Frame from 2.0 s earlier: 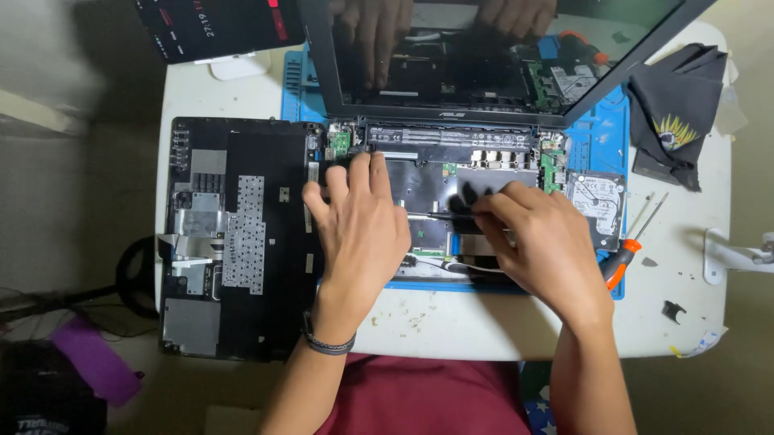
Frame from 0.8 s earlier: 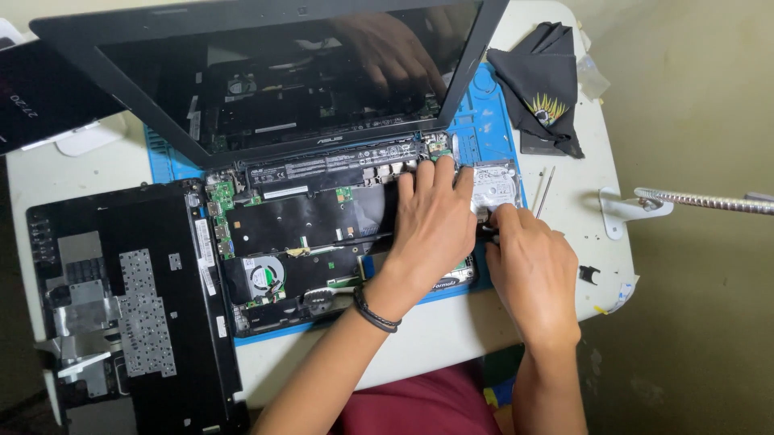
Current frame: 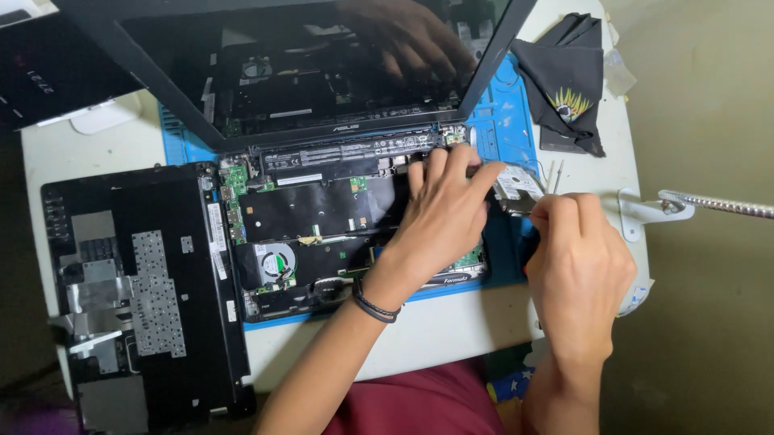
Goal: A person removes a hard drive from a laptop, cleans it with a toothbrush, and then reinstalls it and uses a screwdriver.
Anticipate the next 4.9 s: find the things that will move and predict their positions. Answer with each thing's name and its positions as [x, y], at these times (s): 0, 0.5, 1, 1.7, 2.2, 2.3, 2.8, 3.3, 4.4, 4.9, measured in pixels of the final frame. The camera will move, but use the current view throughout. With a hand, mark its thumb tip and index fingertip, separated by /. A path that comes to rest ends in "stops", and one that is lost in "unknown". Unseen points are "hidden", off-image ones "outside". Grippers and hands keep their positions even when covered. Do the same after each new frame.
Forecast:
2.5-inch laptop hard drive: [518, 191] [426, 213] [237, 219] [299, 245] [320, 243] [321, 247] [300, 249] [321, 252] [325, 253] [281, 248]
white and black toothbrush: [369, 286] [369, 286] [349, 289] [335, 224] [344, 221] [316, 233] [363, 225] [354, 230] [327, 236] [390, 215]
left hand: [470, 201]/[500, 170] [423, 212]/[416, 197] [251, 216]/[250, 198] [307, 241]/[308, 219] [319, 242]/[313, 214] [334, 241]/[332, 215] [310, 247]/[305, 224] [328, 252]/[325, 223] [340, 250]/[341, 234] [291, 248]/[290, 224]
right hand: [560, 214]/[545, 220] [508, 213]/[511, 225] [376, 291]/[384, 276] [403, 211]/[390, 212] [403, 205]/[392, 208] [386, 214]/[367, 220] [416, 211]/[411, 211] [403, 216]/[394, 219] [384, 221]/[374, 222] [439, 201]/[433, 206]

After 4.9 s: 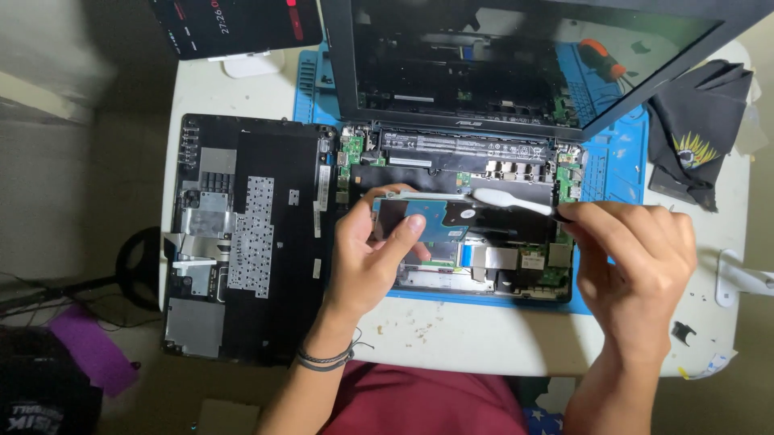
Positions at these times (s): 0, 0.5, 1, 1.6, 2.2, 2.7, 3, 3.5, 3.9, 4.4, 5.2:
2.5-inch laptop hard drive: [426, 216] [444, 229] [456, 232] [430, 220] [461, 227] [451, 231] [446, 227] [460, 231] [462, 231] [427, 208] [453, 223]
white and black toothbrush: [548, 210] [533, 216] [489, 213] [551, 215] [535, 207] [520, 213] [527, 212] [514, 212] [520, 214] [561, 206] [495, 218]
left hand: [417, 220]/[416, 198] [437, 232]/[434, 212] [455, 234]/[454, 212] [423, 223]/[422, 206] [453, 231]/[452, 210] [449, 233]/[447, 206] [439, 229]/[437, 203] [451, 232]/[449, 204] [456, 234]/[456, 205] [418, 212]/[423, 205] [409, 212]/[429, 192]
right hand: [575, 210]/[565, 214] [563, 215]/[547, 218] [517, 213]/[506, 211] [584, 220]/[565, 221] [572, 213]/[551, 211] [541, 210]/[532, 212] [559, 211]/[544, 212] [539, 211]/[530, 214] [547, 211]/[534, 215] [582, 215]/[573, 212] [538, 221]/[512, 218]

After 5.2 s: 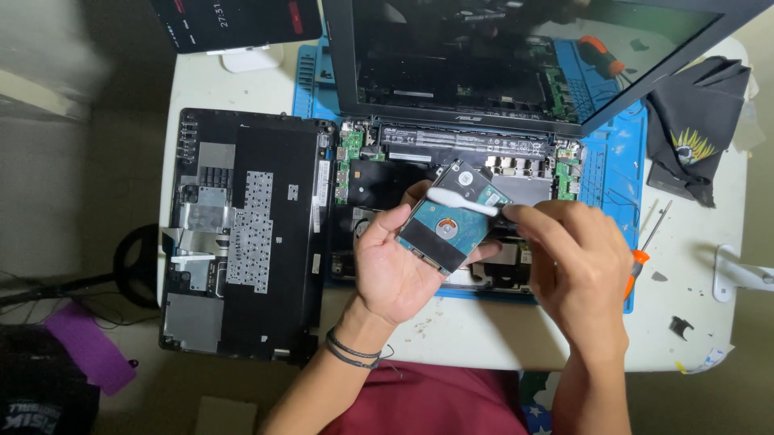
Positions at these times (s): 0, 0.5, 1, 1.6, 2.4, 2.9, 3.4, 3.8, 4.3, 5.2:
2.5-inch laptop hard drive: [453, 217] [444, 213] [435, 209] [419, 206] [401, 193] [403, 193] [401, 195] [414, 199] [401, 193] [414, 192]
white and black toothbrush: [496, 213] [486, 210] [452, 240] [455, 257] [478, 249] [475, 249] [478, 252] [464, 255] [494, 250] [481, 248]
left hand: [410, 207]/[430, 186] [404, 213]/[414, 185] [391, 204]/[413, 176] [376, 205]/[433, 166] [363, 192]/[356, 144] [367, 191]/[360, 154] [368, 191]/[360, 157] [381, 196]/[378, 161] [365, 192]/[360, 155] [377, 192]/[369, 145]
right hand: [539, 216]/[513, 213] [531, 213]/[501, 209] [500, 233]/[468, 232] [511, 249]/[472, 252] [527, 246]/[496, 249] [525, 246]/[494, 248] [536, 250]/[494, 253] [526, 251]/[480, 252] [547, 244]/[511, 251] [522, 242]/[496, 246]

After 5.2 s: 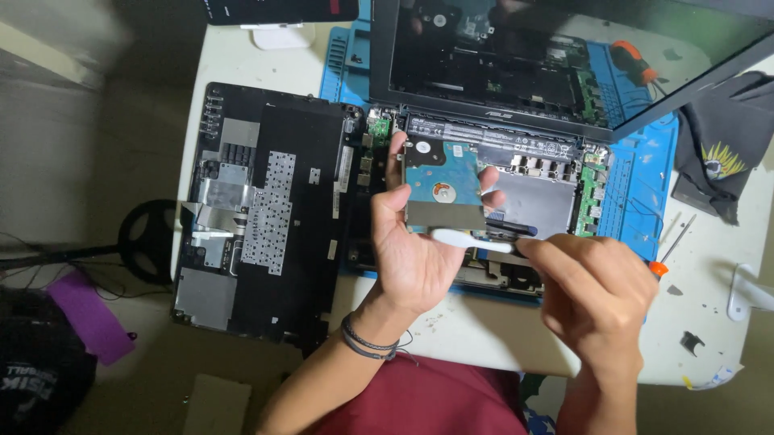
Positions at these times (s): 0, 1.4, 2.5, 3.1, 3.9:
2.5-inch laptop hard drive: [444, 186] [474, 202] [464, 202] [473, 223] [453, 200]
white and black toothbrush: [509, 248] [512, 237] [565, 217] [578, 206] [533, 230]
left hand: [407, 183]/[402, 135] [434, 200]/[463, 164] [427, 193]/[447, 164] [455, 202]/[482, 207] [436, 191]/[463, 169]
right hand: [552, 244]/[525, 246] [572, 230]/[533, 235] [615, 224]/[583, 217] [625, 221]/[599, 208] [570, 229]/[552, 229]

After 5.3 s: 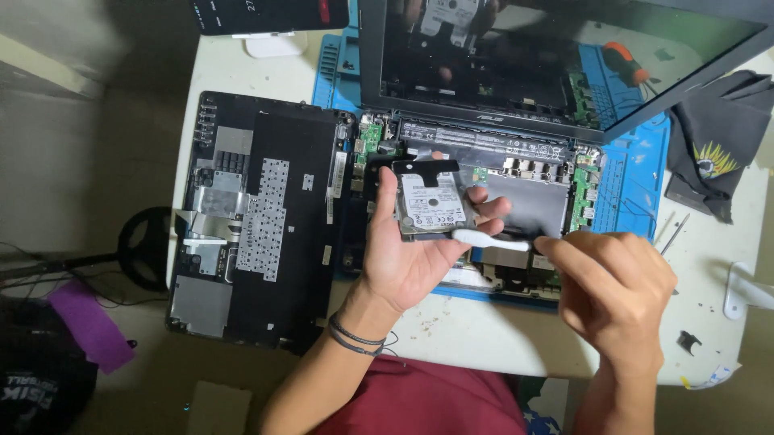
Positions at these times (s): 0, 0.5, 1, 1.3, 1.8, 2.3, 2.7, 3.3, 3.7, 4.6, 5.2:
2.5-inch laptop hard drive: [432, 198] [453, 202] [437, 192] [442, 190] [475, 218] [473, 239] [475, 244] [470, 232] [482, 236] [489, 227] [473, 222]
white and black toothbrush: [527, 247] [504, 252] [549, 248] [549, 242] [506, 251] [537, 217] [546, 221] [563, 233] [559, 216] [567, 173] [514, 210]
left hand: [386, 168]/[444, 163] [410, 168]/[458, 165] [394, 159]/[451, 153] [392, 156]/[459, 134] [433, 181]/[490, 152] [436, 198]/[522, 221] [448, 213]/[527, 224] [486, 267]/[473, 196] [511, 267]/[483, 201] [481, 221]/[457, 170] [443, 190]/[511, 207]
right hand: [576, 242]/[544, 248] [554, 249]/[523, 250] [607, 242]/[567, 246] [595, 254]/[563, 242] [544, 247]/[525, 246] [581, 231]/[557, 222] [592, 238]/[564, 225] [601, 247]/[577, 231] [612, 243]/[577, 219] [541, 213]/[530, 194] [560, 221]/[535, 216]

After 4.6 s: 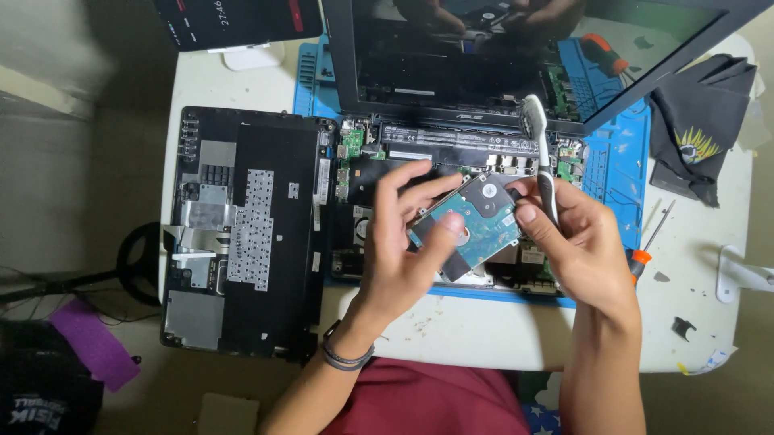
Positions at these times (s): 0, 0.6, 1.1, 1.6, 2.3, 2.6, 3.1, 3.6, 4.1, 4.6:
2.5-inch laptop hard drive: [469, 225] [454, 220] [452, 223] [448, 220] [424, 202] [417, 196] [427, 203] [458, 219] [454, 197] [452, 201]
white and black toothbrush: [544, 167] [493, 206] [505, 206] [500, 212] [476, 254] [500, 246] [489, 255] [524, 216] [552, 188] [561, 184]
left hand: [456, 220]/[433, 170] [422, 190]/[490, 204] [420, 191]/[480, 197] [412, 191]/[466, 184] [388, 178]/[450, 170] [379, 176]/[453, 175] [392, 179]/[462, 182] [417, 191]/[488, 182] [425, 186]/[440, 189] [420, 185]/[441, 179]
right hand: [521, 208]/[510, 189] [538, 215]/[513, 211] [549, 209]/[525, 210] [543, 214]/[525, 217] [512, 247]/[498, 251] [551, 238]/[522, 246] [545, 256]/[513, 256] [563, 217]/[543, 222] [606, 222]/[573, 199] [601, 207]/[581, 197]

